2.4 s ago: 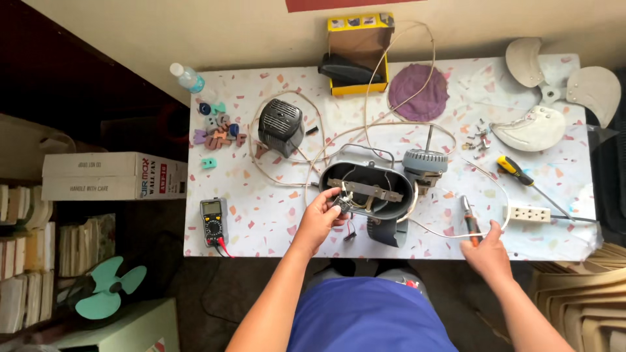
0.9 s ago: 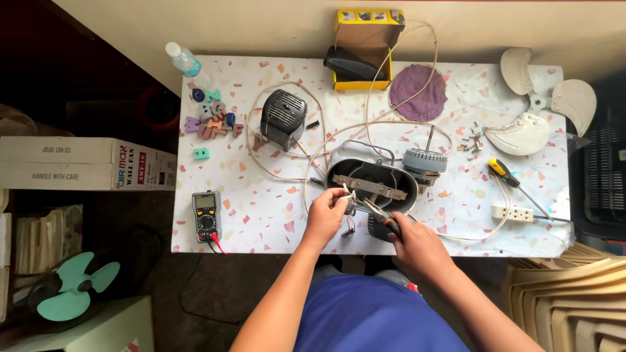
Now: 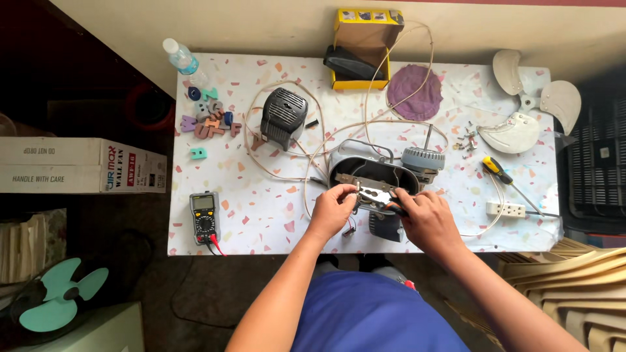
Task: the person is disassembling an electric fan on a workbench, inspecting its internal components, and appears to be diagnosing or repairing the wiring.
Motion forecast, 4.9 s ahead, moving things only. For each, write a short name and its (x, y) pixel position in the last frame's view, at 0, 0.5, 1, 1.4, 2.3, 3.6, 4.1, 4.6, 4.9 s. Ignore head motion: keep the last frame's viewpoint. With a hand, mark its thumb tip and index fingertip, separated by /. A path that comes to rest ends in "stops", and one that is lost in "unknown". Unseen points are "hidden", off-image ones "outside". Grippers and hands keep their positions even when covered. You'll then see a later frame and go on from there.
pliers with orange and black handles: (387, 201) (388, 203) (386, 204) (386, 205) (406, 214) (446, 208) (449, 214) stops
left hand: (352, 197)/(356, 191) (353, 198)/(356, 191) (350, 198)/(353, 191) (350, 198)/(353, 191) (353, 198)/(355, 190) (352, 219)/(350, 196) (359, 215)/(354, 196) (348, 194)/(350, 187) (343, 201)/(350, 191)
right hand: (402, 217)/(398, 192) (398, 218)/(399, 196) (398, 218)/(401, 206) (400, 221)/(401, 210) (412, 233)/(411, 221) (439, 212)/(453, 203) (367, 202)/(363, 191) (366, 197)/(361, 185) (359, 196)/(358, 187)

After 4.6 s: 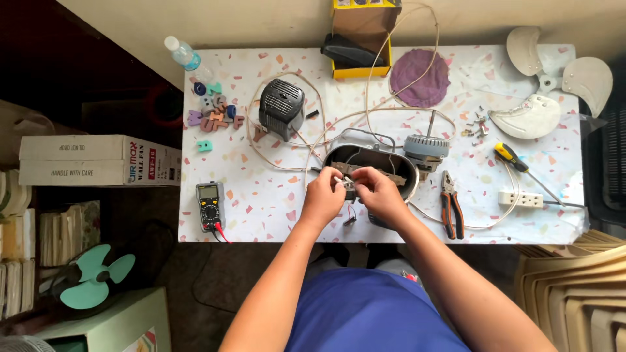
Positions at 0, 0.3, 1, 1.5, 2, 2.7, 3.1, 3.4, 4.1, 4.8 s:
left hand: (341, 185)/(343, 178) (338, 192)/(345, 182) (342, 184)/(344, 185) (352, 183)/(350, 176) (347, 203)/(344, 182) (358, 204)/(354, 198) (357, 206)/(355, 199) (354, 200)/(355, 195) (355, 204)/(357, 198) (353, 212)/(350, 204)
right hand: (360, 188)/(355, 176) (353, 187)/(353, 178) (358, 193)/(353, 186) (366, 189)/(368, 180) (366, 196)/(369, 189) (367, 192)/(364, 203) (365, 196)/(364, 205) (367, 196)/(367, 200) (368, 203)/(367, 196) (360, 213)/(360, 209)

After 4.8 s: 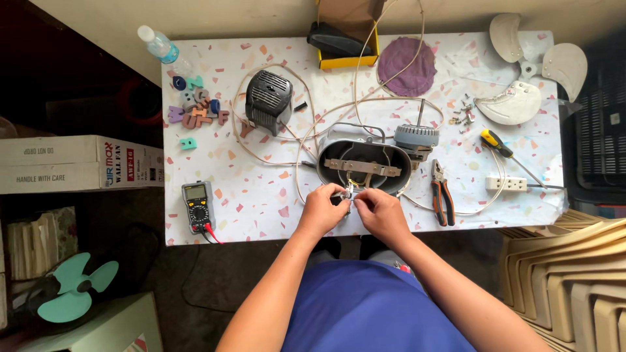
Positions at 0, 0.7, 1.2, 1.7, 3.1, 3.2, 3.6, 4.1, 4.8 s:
small dark component with thin wire leads: (344, 213) (344, 213) (350, 225) (355, 237) (343, 170) (345, 173) (349, 181) (347, 182) hidden
left hand: (348, 203)/(344, 195) (301, 204)/(305, 196) (291, 216)/(286, 211) (289, 212)/(283, 207) (350, 174)/(351, 170) (351, 175)/(354, 171) (355, 187)/(357, 180) stops
right hand: (356, 204)/(356, 199) (361, 212)/(357, 215) (349, 222)/(345, 217) (366, 240)/(364, 223) (355, 187)/(354, 183) (357, 190)/(356, 185) (364, 181)/(363, 184) (373, 177)/(368, 172) (364, 181)/(363, 181)

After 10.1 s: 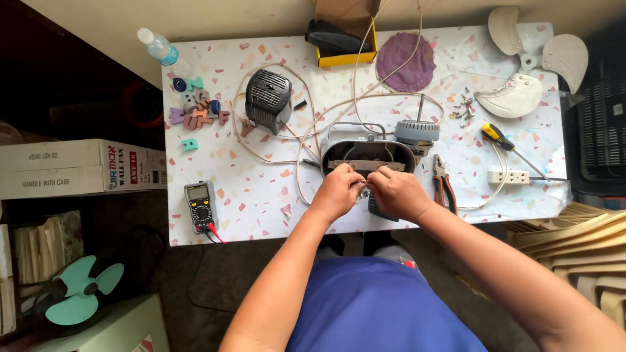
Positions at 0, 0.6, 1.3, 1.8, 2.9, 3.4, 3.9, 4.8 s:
right hand: (371, 184)/(372, 184) (380, 183)/(378, 188) (370, 183)/(371, 187) (384, 182)/(378, 179) (380, 183)/(377, 179) (373, 184)/(371, 184) (378, 184)/(375, 180) (375, 180)/(374, 183)

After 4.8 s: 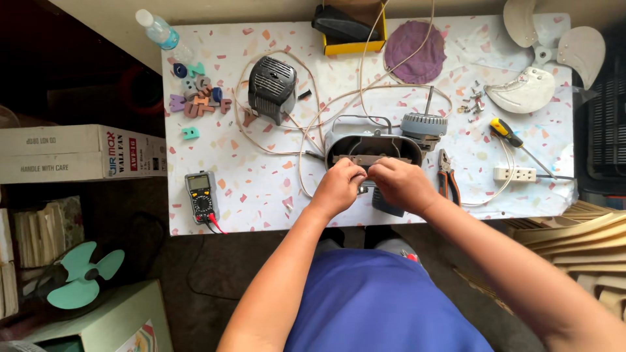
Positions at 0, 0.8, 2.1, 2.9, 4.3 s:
left hand: (363, 178)/(364, 179) (364, 178)/(366, 178) (310, 173)/(310, 166) (320, 208)/(318, 206) (365, 178)/(364, 176)
right hand: (376, 177)/(375, 180) (373, 176)/(371, 180) (372, 172)/(371, 177) (388, 192)/(382, 188) (386, 172)/(383, 167)

